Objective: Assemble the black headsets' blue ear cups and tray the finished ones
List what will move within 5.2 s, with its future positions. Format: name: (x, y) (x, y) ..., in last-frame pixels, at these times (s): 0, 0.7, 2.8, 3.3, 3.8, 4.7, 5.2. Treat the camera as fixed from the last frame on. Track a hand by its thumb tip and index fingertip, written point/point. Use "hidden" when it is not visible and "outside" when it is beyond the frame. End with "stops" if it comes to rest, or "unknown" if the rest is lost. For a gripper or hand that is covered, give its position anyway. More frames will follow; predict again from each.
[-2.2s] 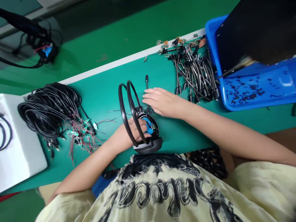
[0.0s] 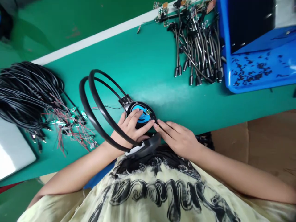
black headset with blue ear cup: (129, 120) (125, 120) hidden hidden (162, 103) (155, 99) (155, 99)
coiled black cable: hidden hidden (38, 109) (75, 93) (110, 78) (97, 81) (91, 85)
left hand: (148, 134)/(152, 121) (146, 130)/(155, 120) (2, 116)/(0, 112) unknown

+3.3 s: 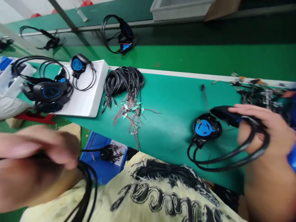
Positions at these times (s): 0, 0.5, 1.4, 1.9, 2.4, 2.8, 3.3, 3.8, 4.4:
black headset with blue ear cup: hidden (226, 134) (238, 128) (238, 128) (238, 128) (238, 128) (227, 133) (212, 136) (217, 135)
coiled black cable: (140, 92) (167, 96) (169, 95) (171, 96) (172, 96) (172, 95) (173, 94) stops

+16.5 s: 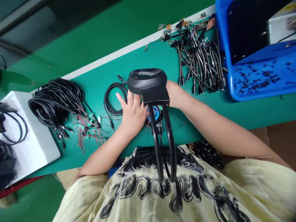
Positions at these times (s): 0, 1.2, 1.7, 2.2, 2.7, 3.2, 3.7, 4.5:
black headset with blue ear cup: (155, 111) (153, 110) (145, 80) (84, 10) (33, 9) stops
black headset with blue ear cup: (12, 122) (12, 122) (12, 122) (12, 122) outside (146, 113) (145, 112) (142, 109)
coiled black cable: (116, 100) (116, 100) (107, 85) (78, 58) (40, 22) stops
left hand: (149, 108)/(151, 92) (151, 108)/(149, 95) (107, 93)/(106, 91) outside/(12, 97) outside (103, 148)/(109, 130) unknown

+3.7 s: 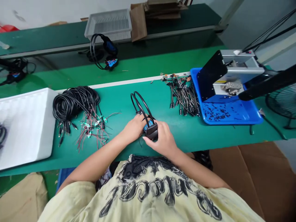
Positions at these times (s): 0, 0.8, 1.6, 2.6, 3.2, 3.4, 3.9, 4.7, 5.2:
black headset with blue ear cup: (146, 120) (144, 118) (146, 120) (145, 120) (145, 123) (144, 122) (145, 122) (140, 126) (138, 126)
flexible microphone boom with circuit board: hidden hidden (181, 98) (140, 96) (145, 99) (144, 95) (144, 97) (143, 101) (143, 101)
right hand: (145, 137)/(152, 120) (142, 135)/(150, 118) (183, 100)/(182, 97) (154, 115)/(155, 110) (158, 114)/(155, 110) (158, 114)/(156, 111) (155, 116)/(154, 114) (162, 137)/(158, 127) (161, 136)/(158, 128)

